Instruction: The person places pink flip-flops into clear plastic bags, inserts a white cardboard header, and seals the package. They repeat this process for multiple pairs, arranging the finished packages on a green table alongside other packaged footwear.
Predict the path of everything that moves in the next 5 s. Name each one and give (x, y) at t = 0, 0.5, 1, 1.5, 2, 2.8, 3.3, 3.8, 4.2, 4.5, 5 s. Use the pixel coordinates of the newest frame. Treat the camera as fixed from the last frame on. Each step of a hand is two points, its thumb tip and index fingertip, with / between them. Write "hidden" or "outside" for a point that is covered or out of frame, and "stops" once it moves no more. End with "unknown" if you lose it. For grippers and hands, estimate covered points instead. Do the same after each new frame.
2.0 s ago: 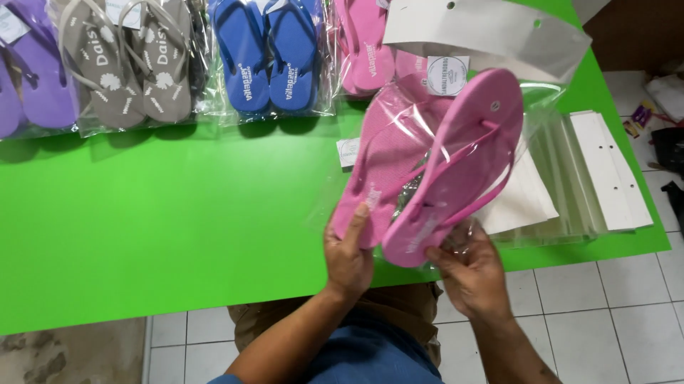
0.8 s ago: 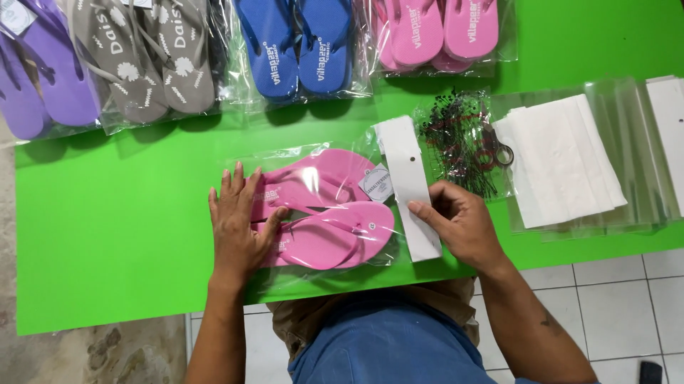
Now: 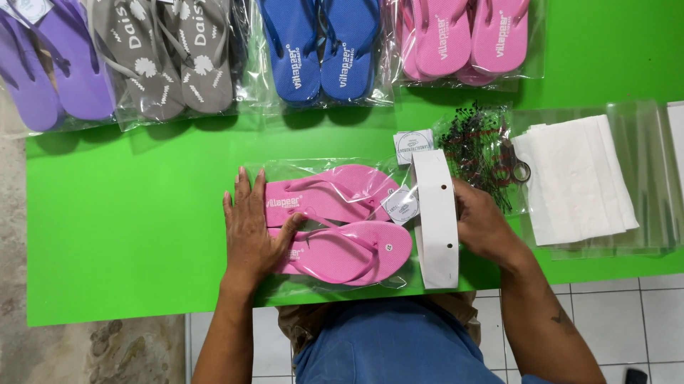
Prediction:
left hand: (305, 217)/(263, 172) (306, 223)/(248, 173) (305, 224)/(231, 175) (277, 205)/(220, 184) (280, 205)/(227, 181) (316, 219)/(287, 179) (317, 219)/(286, 179) (242, 154)/(236, 168) (244, 156)/(240, 163) (240, 157)/(236, 168) (256, 266)/(251, 279)
right hand: (429, 218)/(425, 196) (385, 215)/(409, 180) (367, 225)/(387, 170) (368, 231)/(386, 167) (380, 217)/(399, 167) (403, 203)/(405, 209) (430, 185)/(418, 205) (436, 145)/(437, 159) (434, 146)/(437, 156) (441, 149)/(438, 162) (427, 268)/(424, 253)

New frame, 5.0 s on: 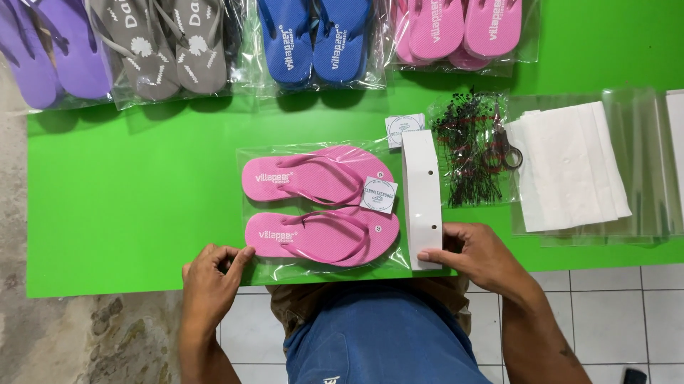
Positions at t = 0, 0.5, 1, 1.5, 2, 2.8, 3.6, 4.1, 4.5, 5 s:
pink flip-flops in clear bag with white header: (333, 207) (338, 199) (338, 193) stops
left hand: (252, 251)/(247, 264) (248, 236)/(232, 235) (306, 176)/(281, 139) stops
right hand: (422, 256)/(419, 242) (445, 227)/(446, 229) (420, 130)/(429, 141) (437, 159)/(430, 148) (397, 178)/(399, 182) (406, 179)/(411, 183) (410, 182)/(411, 179) (404, 176)/(409, 180) (403, 187)/(406, 191) (399, 188)/(404, 189)

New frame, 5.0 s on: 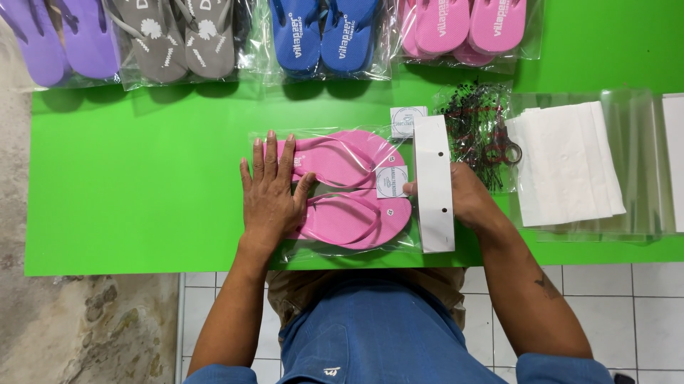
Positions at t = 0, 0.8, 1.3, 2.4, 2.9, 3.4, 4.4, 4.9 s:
pink flip-flops in clear bag with white header: (346, 190) (342, 193) (343, 197) (348, 196) (349, 190) (348, 190) (354, 195) (369, 177)
left hand: (316, 176)/(291, 139) (308, 189)/(278, 152) (308, 207)/(279, 171) (273, 193)/(246, 164) (319, 185)/(294, 144) (317, 170)/(294, 136) (364, 120)/(365, 123) (319, 112)/(319, 119)
right hand: (407, 191)/(412, 192) (467, 178)/(447, 197) (436, 240)/(446, 248) (469, 174)/(471, 174) (446, 129)/(446, 139) (446, 131)/(449, 139) (445, 105)/(436, 128) (448, 103)/(444, 108)

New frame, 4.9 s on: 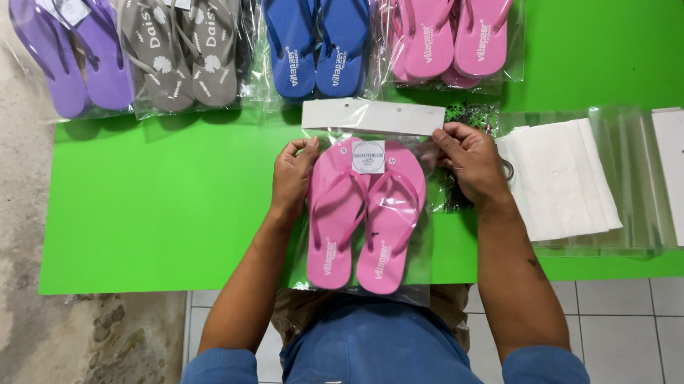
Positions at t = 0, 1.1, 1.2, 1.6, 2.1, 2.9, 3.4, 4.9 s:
pink flip-flops in clear bag with white header: (364, 201) (375, 218) (374, 217) (369, 217) (360, 212) (357, 208) (352, 200) (343, 185)
left hand: (317, 142)/(317, 147) (326, 141)/(328, 154) (318, 137)/(328, 151) (321, 138)/(325, 150) (302, 137)/(314, 147) (306, 137)/(315, 145) (297, 133)/(305, 141) (277, 130)/(286, 138)
right hand: (436, 131)/(433, 136) (443, 125)/(438, 144) (448, 123)/(437, 145) (422, 137)/(430, 146) (417, 139)/(420, 150) (421, 133)/(414, 146) (411, 142)/(411, 154) (410, 236)/(403, 220)

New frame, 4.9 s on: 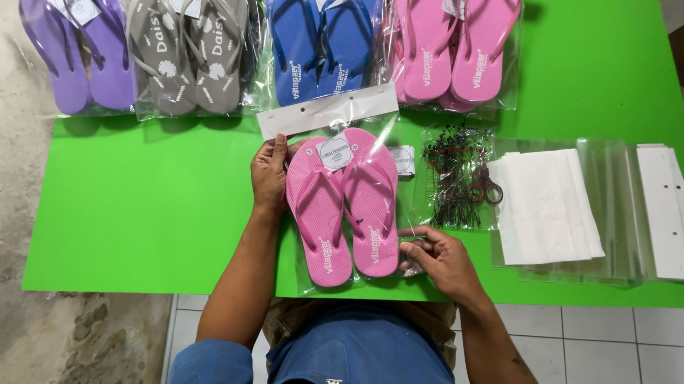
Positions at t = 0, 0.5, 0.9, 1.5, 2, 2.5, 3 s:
pink flip-flops in clear bag with white header: (343, 193) (347, 192) (340, 204) (372, 183) (458, 87) outside outside
left hand: (282, 134)/(291, 143) (292, 151)/(299, 157) (310, 248)/(302, 213) (328, 218)/(322, 194) (394, 174)/(375, 115) (419, 59)/(389, 6) (360, 150)/(358, 124)
right hand: (406, 247)/(401, 231) (395, 256)/(395, 236) (395, 264)/(392, 245) (414, 261)/(417, 242) (488, 182)/(493, 165) (510, 56)/(518, 51) (544, 47)/(562, 55)

